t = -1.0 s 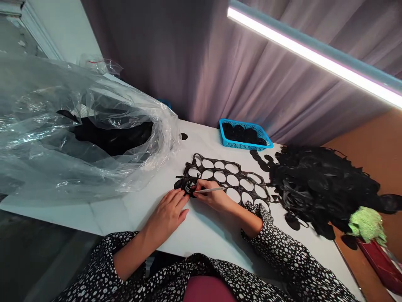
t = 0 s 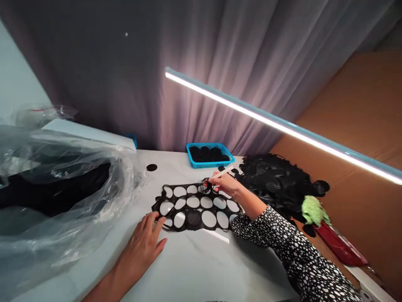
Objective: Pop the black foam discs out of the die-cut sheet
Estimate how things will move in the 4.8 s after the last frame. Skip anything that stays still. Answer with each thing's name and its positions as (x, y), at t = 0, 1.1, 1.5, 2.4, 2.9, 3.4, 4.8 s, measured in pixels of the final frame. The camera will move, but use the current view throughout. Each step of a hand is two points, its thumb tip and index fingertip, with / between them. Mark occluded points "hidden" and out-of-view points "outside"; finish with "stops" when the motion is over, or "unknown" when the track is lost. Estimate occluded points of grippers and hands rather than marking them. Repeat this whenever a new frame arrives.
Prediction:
black die-cut foam sheet: (196, 206) (244, 187) hidden hidden hidden hidden hidden
bunch of black foam rings: (206, 186) (236, 134) (250, 159) (230, 188) (231, 189) (232, 184) (237, 197)
white-handled pick tool: (220, 174) (253, 129) (269, 151) (252, 185) (247, 188) (251, 188) (269, 193)
left hand: (164, 235)/(168, 222) (240, 163)/(242, 161) (255, 160)/(263, 172) (230, 187)/(225, 169) (228, 187)/(226, 169) (231, 191)/(222, 163) (230, 222)/(257, 209)
right hand: (208, 181)/(214, 179) (236, 132)/(242, 131) (250, 149)/(256, 151) (244, 189)/(243, 190) (242, 192)/(233, 188) (243, 191)/(243, 193) (253, 181)/(252, 195)

